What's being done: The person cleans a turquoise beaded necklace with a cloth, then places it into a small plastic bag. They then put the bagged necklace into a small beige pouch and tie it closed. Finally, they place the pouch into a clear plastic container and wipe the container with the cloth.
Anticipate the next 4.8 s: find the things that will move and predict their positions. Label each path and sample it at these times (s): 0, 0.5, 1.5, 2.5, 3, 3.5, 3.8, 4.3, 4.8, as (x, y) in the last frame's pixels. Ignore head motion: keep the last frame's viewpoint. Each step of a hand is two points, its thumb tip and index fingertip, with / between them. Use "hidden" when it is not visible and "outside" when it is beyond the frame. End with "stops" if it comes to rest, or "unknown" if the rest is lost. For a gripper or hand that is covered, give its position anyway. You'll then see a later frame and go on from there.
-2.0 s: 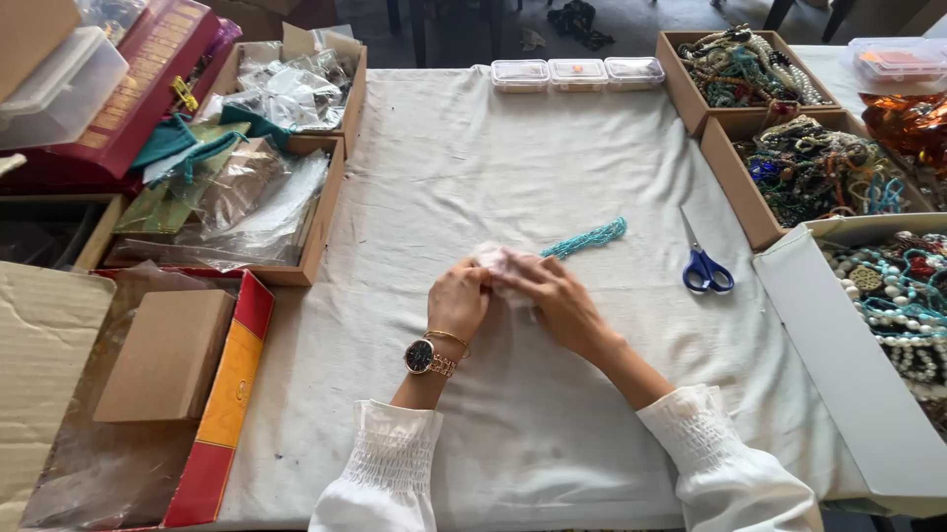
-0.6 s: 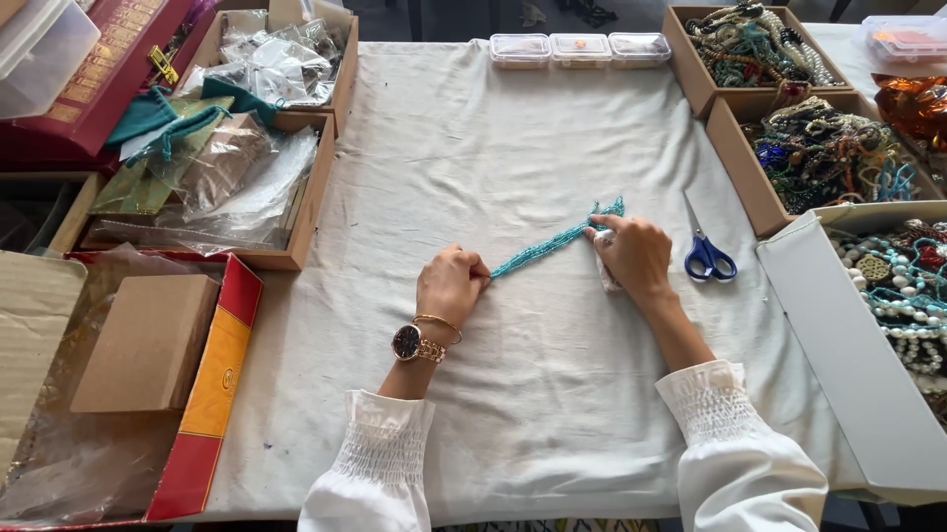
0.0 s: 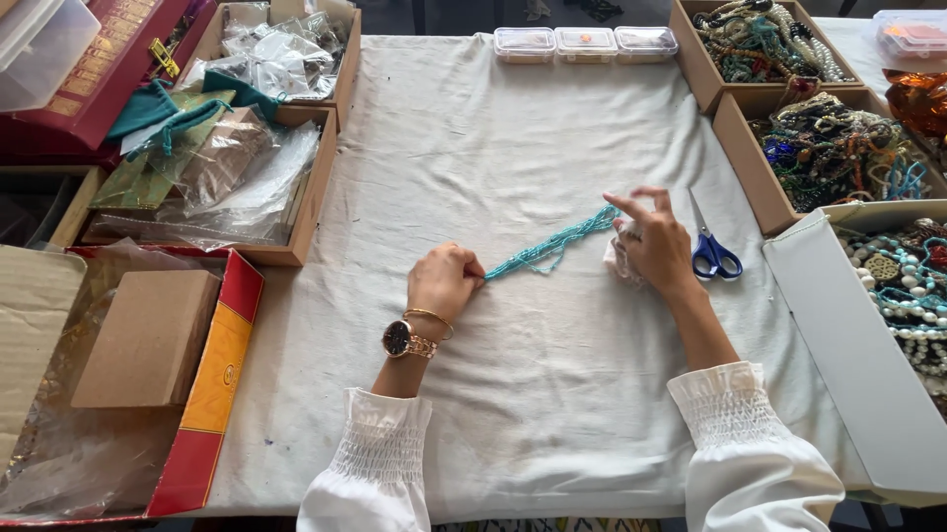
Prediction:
turquoise beaded necklace: (550, 245) (555, 243) (542, 247) (560, 245) (564, 243) (576, 238) (558, 247) (569, 245) (569, 257)
pale pink cloth: (620, 254) (616, 256) (621, 256) (638, 244) (619, 247) (546, 257) (593, 226) (638, 225) (634, 232)
left hand: (479, 282)/(479, 277) (515, 262)/(506, 257) (481, 277)/(465, 271) (496, 280)/(486, 276) (502, 285)/(486, 278) (498, 282)/(491, 281) (496, 281)/(489, 282) (495, 283)/(487, 284) (498, 291)/(482, 286)
right hand: (613, 224)/(608, 194) (622, 236)/(592, 208) (617, 231)/(598, 215) (637, 218)/(627, 211) (622, 266)/(639, 236) (564, 269)/(537, 255) (601, 230)/(580, 225) (653, 223)/(633, 204) (625, 244)/(627, 221)

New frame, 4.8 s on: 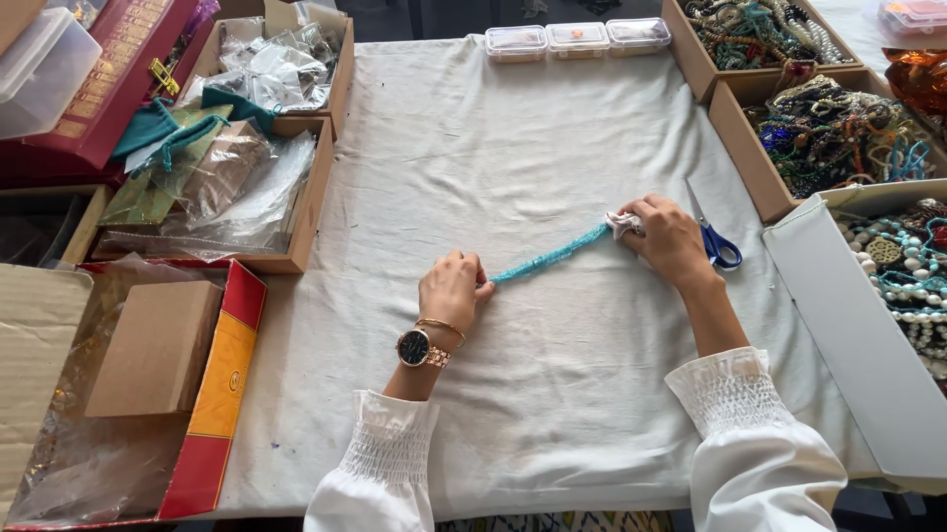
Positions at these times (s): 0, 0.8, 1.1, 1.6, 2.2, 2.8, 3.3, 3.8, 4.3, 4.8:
turquoise beaded necklace: (562, 253) (560, 253) (562, 257) (559, 247) (526, 260) (547, 249) (545, 251) (556, 247) (540, 255) (540, 254)
pale pink cloth: (624, 225) (636, 228) (631, 232) (629, 224) (551, 248) (578, 234) (575, 240) (704, 198) stops
left hand: (493, 289)/(478, 285) (486, 285)/(471, 277) (482, 285)/(473, 273) (477, 267)/(478, 265) (499, 271)/(487, 271) (497, 274)/(486, 272) (498, 273)/(487, 272) (500, 274)/(489, 272) (492, 275)/(482, 271) (479, 266)/(472, 262)
right hand: (619, 237)/(620, 214) (639, 238)/(634, 222) (631, 245)/(638, 223) (636, 229)/(634, 208) (578, 254)/(553, 236) (602, 256)/(569, 226) (598, 254)/(569, 237) (570, 251)/(561, 221) (552, 258)/(547, 245) (588, 253)/(581, 230)

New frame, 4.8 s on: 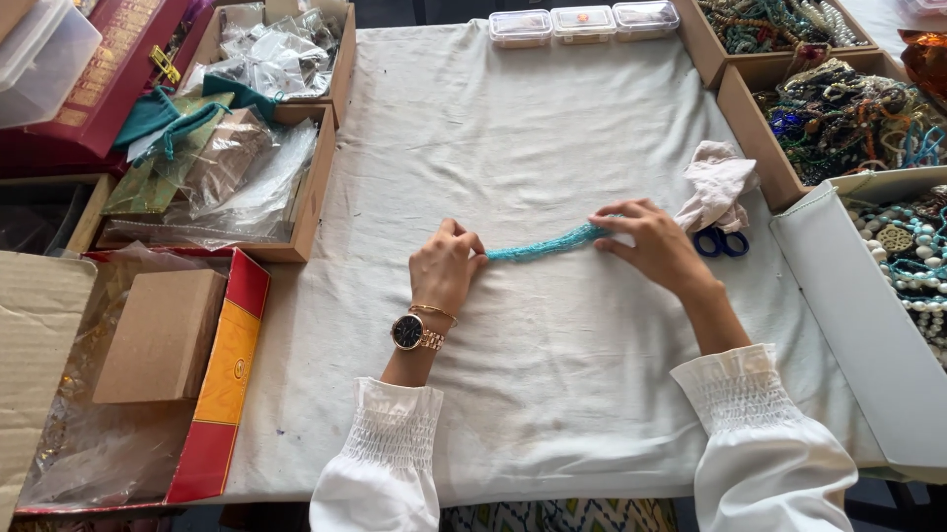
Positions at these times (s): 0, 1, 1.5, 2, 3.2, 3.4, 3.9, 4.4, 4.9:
turquoise beaded necklace: (547, 247) (501, 252) (495, 252) (491, 250) (487, 251) (490, 250) stops
left hand: (486, 259)/(479, 255) (587, 244)/(582, 225) (579, 234)/(583, 231) (580, 232)/(578, 229) (573, 240)/(570, 239) (575, 240)/(572, 239) (595, 254)/(576, 246) (573, 240)/(578, 237) (573, 236)/(569, 234)
right hand: (597, 246)/(590, 223) (604, 237)/(609, 233) (620, 245)/(594, 233) (596, 245)/(589, 237) (586, 249)/(590, 241) (598, 251)/(585, 243) (597, 244)/(600, 238) (593, 246)/(580, 230) (586, 244)/(584, 233)

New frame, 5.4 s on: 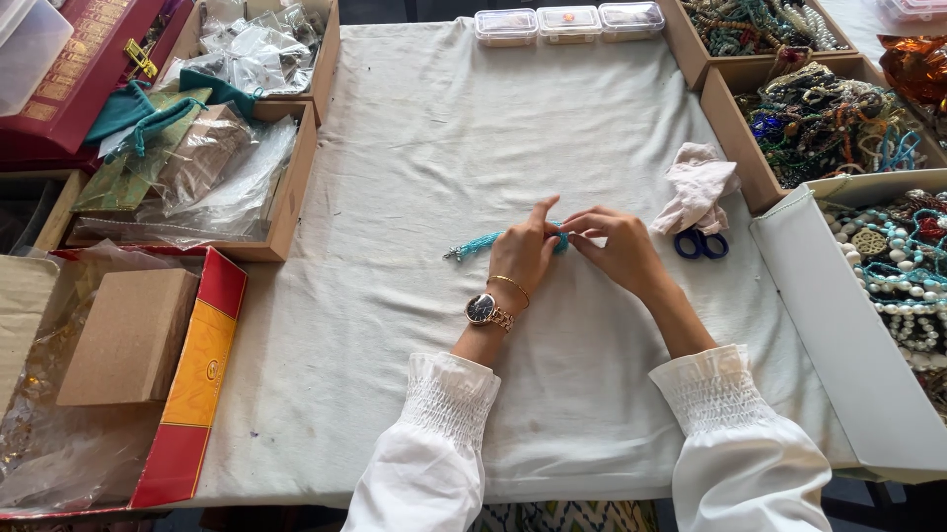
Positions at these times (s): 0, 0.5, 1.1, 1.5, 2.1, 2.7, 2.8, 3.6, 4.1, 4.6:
turquoise beaded necklace: (482, 242) (553, 236) (559, 236) (550, 232) (555, 241) (542, 233) stops
left hand: (559, 237)/(559, 200) (568, 236)/(551, 226) (551, 238)/(563, 214) (561, 232)/(541, 223) (547, 227)/(555, 209) (520, 227)/(509, 222) (521, 225)/(510, 218) (528, 247)/(523, 239) (532, 253)/(524, 232) (522, 226)/(519, 220)
right hand: (572, 237)/(561, 226) (571, 245)/(570, 239) (575, 242)/(566, 228) (564, 244)/(566, 238) (566, 251)/(561, 236) (558, 247)/(562, 237) (556, 244)/(559, 237) (561, 241)/(558, 233) (552, 270)/(553, 222) (559, 247)/(564, 207)

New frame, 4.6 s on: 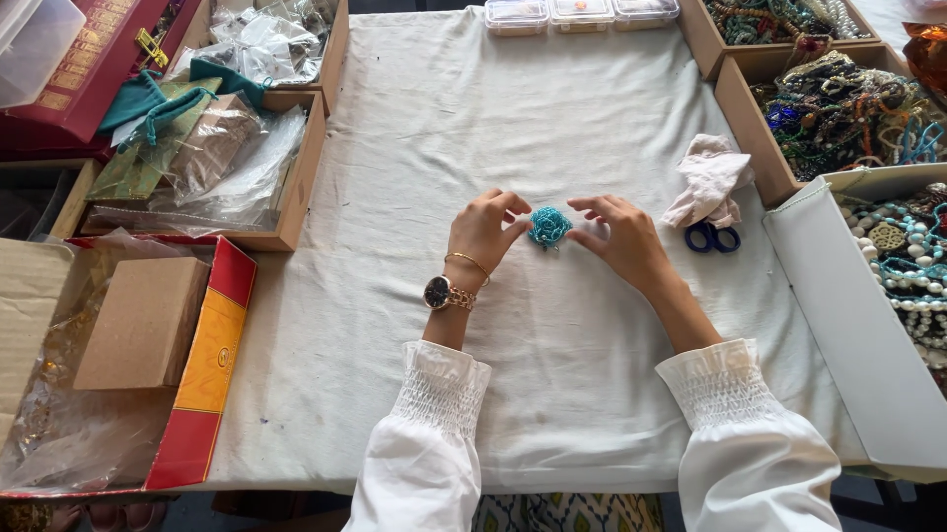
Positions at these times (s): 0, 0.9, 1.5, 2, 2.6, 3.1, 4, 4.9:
turquoise beaded necklace: (547, 226) (547, 226) (536, 227) (575, 231) (545, 245) stops
small brown cardboard box: (141, 324) (141, 324) (141, 324) (141, 324) (141, 324) (141, 324) (143, 343) (128, 379)
left hand: (527, 219)/(524, 213) (553, 226)/(511, 164) (597, 261)/(578, 206) (558, 249)/(575, 197) (535, 300)/(478, 247) outside/(660, 513) (191, 379)/(116, 332) (161, 251)/(156, 249)
right hand: (565, 240)/(570, 200) (539, 266)/(552, 191) (627, 212)/(658, 141) (561, 259)/(584, 189) (573, 241)/(578, 207) (569, 244)/(577, 205) (575, 234)/(597, 198) (558, 245)/(572, 194)

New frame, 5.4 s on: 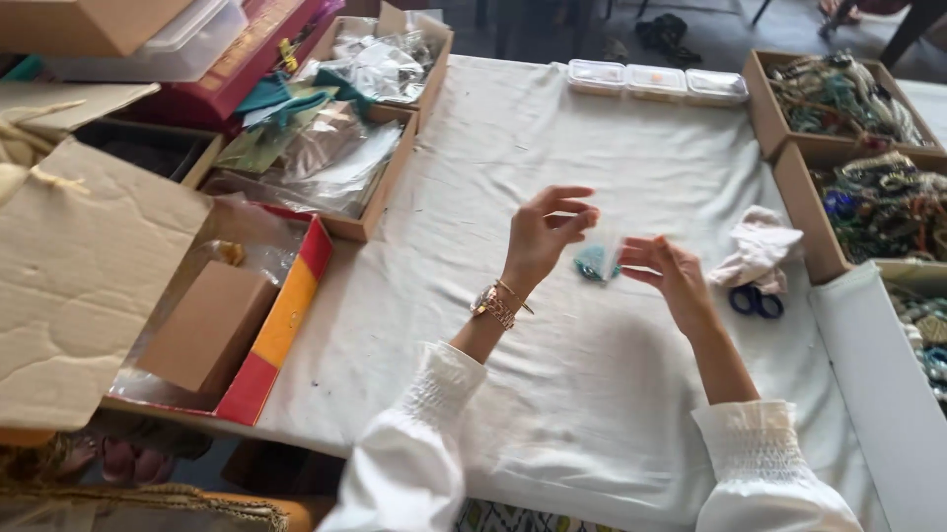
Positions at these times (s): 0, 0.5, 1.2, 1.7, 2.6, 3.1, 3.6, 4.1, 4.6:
small clear plastic bag: (599, 254) (600, 259) (606, 264) (604, 259) (611, 255) (611, 251) (610, 256) (608, 251) (611, 272)
left hand: (597, 223)/(594, 200) (583, 237)/(574, 220) (620, 292)/(618, 252) (618, 298)/(617, 240) (622, 278)/(611, 249) (608, 263)/(604, 257) (610, 258)/(604, 256) (600, 258)/(601, 250) (603, 278)/(624, 246)
right hand: (661, 237)/(631, 242) (629, 260)/(625, 251) stops

